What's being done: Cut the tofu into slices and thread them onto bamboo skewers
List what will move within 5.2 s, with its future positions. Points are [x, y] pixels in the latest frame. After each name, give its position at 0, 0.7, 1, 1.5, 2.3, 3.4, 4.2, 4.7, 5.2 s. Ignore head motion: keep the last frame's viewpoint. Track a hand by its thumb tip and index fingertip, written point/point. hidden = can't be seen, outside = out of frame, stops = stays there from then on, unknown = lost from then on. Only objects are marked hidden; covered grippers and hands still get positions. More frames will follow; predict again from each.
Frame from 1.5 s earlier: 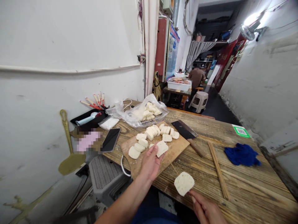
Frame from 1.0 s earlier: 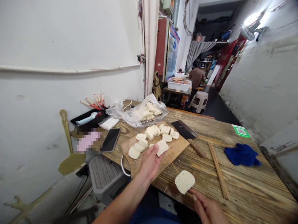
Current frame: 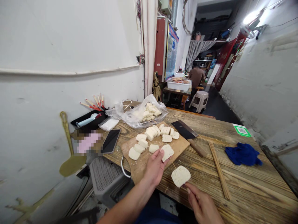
bamboo skewer: [179, 174] [180, 166] [180, 168] [176, 174] [176, 176] [176, 156] [167, 164] stops
tofu slice: [181, 176] [181, 168] [181, 170] [179, 177] [179, 180] [178, 160] [168, 167] stops
tofu slice: [167, 152] [175, 157] [175, 160] [171, 166] [172, 169] [174, 149] [164, 156] [166, 156] [166, 154]
tofu slice: [154, 148] [154, 148] [165, 150] [165, 147] [164, 149] [195, 143] [183, 149] [183, 145] [184, 144]
left hand: [164, 150]/[165, 148] [154, 153]/[158, 144] [158, 154]/[160, 146] [160, 148]/[157, 140] [158, 146]/[158, 142] [155, 143]/[159, 139] [159, 144]/[163, 144] [161, 146]/[165, 145] [168, 153]/[168, 150]
right hand: [188, 190]/[180, 184] [185, 181]/[180, 176] [187, 183]/[181, 178] [186, 190]/[178, 185] [186, 195]/[179, 190] [184, 172]/[176, 168] [175, 180]/[166, 174] stops

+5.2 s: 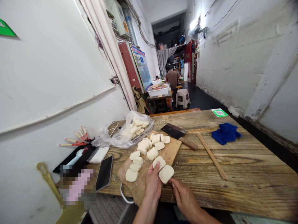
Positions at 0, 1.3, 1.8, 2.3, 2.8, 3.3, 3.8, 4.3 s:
bamboo skewer: [164, 171] [159, 158] [137, 129] hidden hidden hidden hidden hidden
tofu slice: [166, 174] [160, 159] [138, 129] [137, 126] hidden hidden hidden hidden
tofu slice: [159, 164] [154, 152] [134, 126] [133, 125] hidden hidden hidden hidden
tofu slice: [152, 154] [148, 146] [130, 123] hidden hidden hidden hidden hidden
left hand: [161, 162]/[161, 159] [159, 171]/[160, 167] unknown
right hand: [174, 185]/[166, 182] [168, 169]/[164, 171] [138, 134]/[140, 135] [131, 133]/[134, 131] [210, 146]/[210, 147] [215, 159]/[219, 165] [208, 146]/[213, 150] [209, 148]/[212, 153]

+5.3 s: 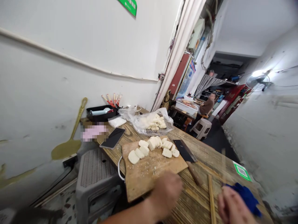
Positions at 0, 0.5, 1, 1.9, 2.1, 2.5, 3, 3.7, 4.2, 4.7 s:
bamboo skewer: [224, 171] hidden hidden [168, 190] [168, 192] [168, 193] [170, 194] [170, 189] [172, 190] [171, 186]
tofu slice: [144, 151] [146, 149] [160, 157] [160, 162] [160, 163] [162, 165] [163, 169] [165, 172] [168, 178] [166, 173]
left hand: [182, 187]/[185, 190] [147, 149]/[148, 144] [163, 154]/[164, 155] [162, 160]/[161, 158] [162, 161]/[160, 159] [164, 164]/[163, 161] [167, 167]/[167, 165] [168, 171]/[168, 169] [171, 177]/[172, 175] [169, 170]/[169, 168]

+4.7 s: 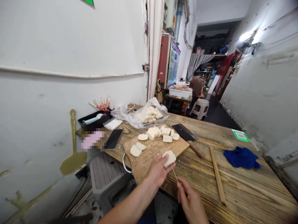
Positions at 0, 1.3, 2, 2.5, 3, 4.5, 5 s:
bamboo skewer: [172, 167] [166, 171] [168, 173] [168, 173] [168, 173] [170, 171] [170, 168]
tofu slice: [169, 158] [163, 166] [166, 168] [166, 168] [166, 168] [167, 165] [168, 163]
tofu slice: [141, 146] [152, 147] [155, 145] hidden hidden [162, 150] [163, 150]
left hand: [168, 155]/[168, 153] [152, 138]/[155, 141] [153, 142]/[155, 140] unknown
right hand: [178, 186]/[174, 181] [178, 195]/[171, 187] [180, 200]/[174, 190] [180, 199]/[173, 189] [180, 198]/[173, 189] [179, 193]/[173, 184] [177, 190]/[172, 181]

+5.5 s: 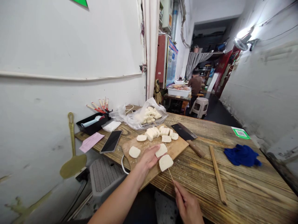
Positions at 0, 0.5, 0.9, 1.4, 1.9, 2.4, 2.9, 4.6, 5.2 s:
bamboo skewer: [168, 169] [169, 171] [168, 170] [169, 169] [169, 168] [171, 164] [164, 167] [164, 176] [166, 182]
tofu slice: [166, 162] [167, 165] [166, 164] [167, 163] [167, 161] [169, 159] [162, 160] [162, 170] [164, 177]
tofu slice: [161, 150] [161, 151] [160, 149] [162, 150] [163, 151] [165, 149] [158, 149] [157, 159] [158, 165]
tofu slice: [135, 152] [135, 152] [135, 152] [135, 152] [135, 152] [135, 152] [135, 152] hidden [142, 150]
left hand: [160, 146]/[162, 145] [160, 147]/[161, 146] [160, 145]/[161, 145] [162, 146]/[163, 146] [163, 147]/[164, 147] [144, 148]/[142, 144] [163, 156]/[163, 155] unknown
right hand: [177, 193]/[172, 181] [178, 198]/[174, 184] [178, 196]/[173, 182] [180, 195]/[174, 181] [178, 193]/[174, 179] [178, 189]/[174, 175] [171, 189]/[167, 181] [172, 195]/[167, 187] [174, 204]/[169, 195]

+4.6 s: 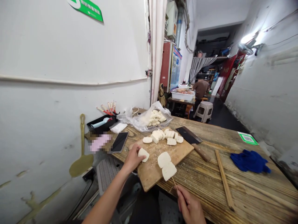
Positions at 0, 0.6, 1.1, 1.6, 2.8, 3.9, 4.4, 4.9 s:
bamboo skewer: [171, 176] [173, 183] [179, 177] [188, 174] [185, 174] [180, 177] [180, 177] [181, 175]
tofu slice: [169, 170] [170, 178] [177, 172] [186, 170] [182, 168] [177, 172] [178, 172] [179, 170]
tofu slice: [164, 160] [165, 166] [172, 161] [182, 158] [178, 156] [172, 161] [173, 160] [174, 158]
tofu slice: [171, 141] [171, 141] [171, 141] [174, 141] [168, 141] [165, 147] [167, 148] [170, 149]
right hand: [179, 195]/[174, 187] [182, 204]/[176, 195] [186, 197]/[181, 190] [194, 192]/[187, 188] [191, 193]/[185, 186] [189, 198]/[182, 189] [189, 197]/[183, 188] [189, 196]/[182, 186]

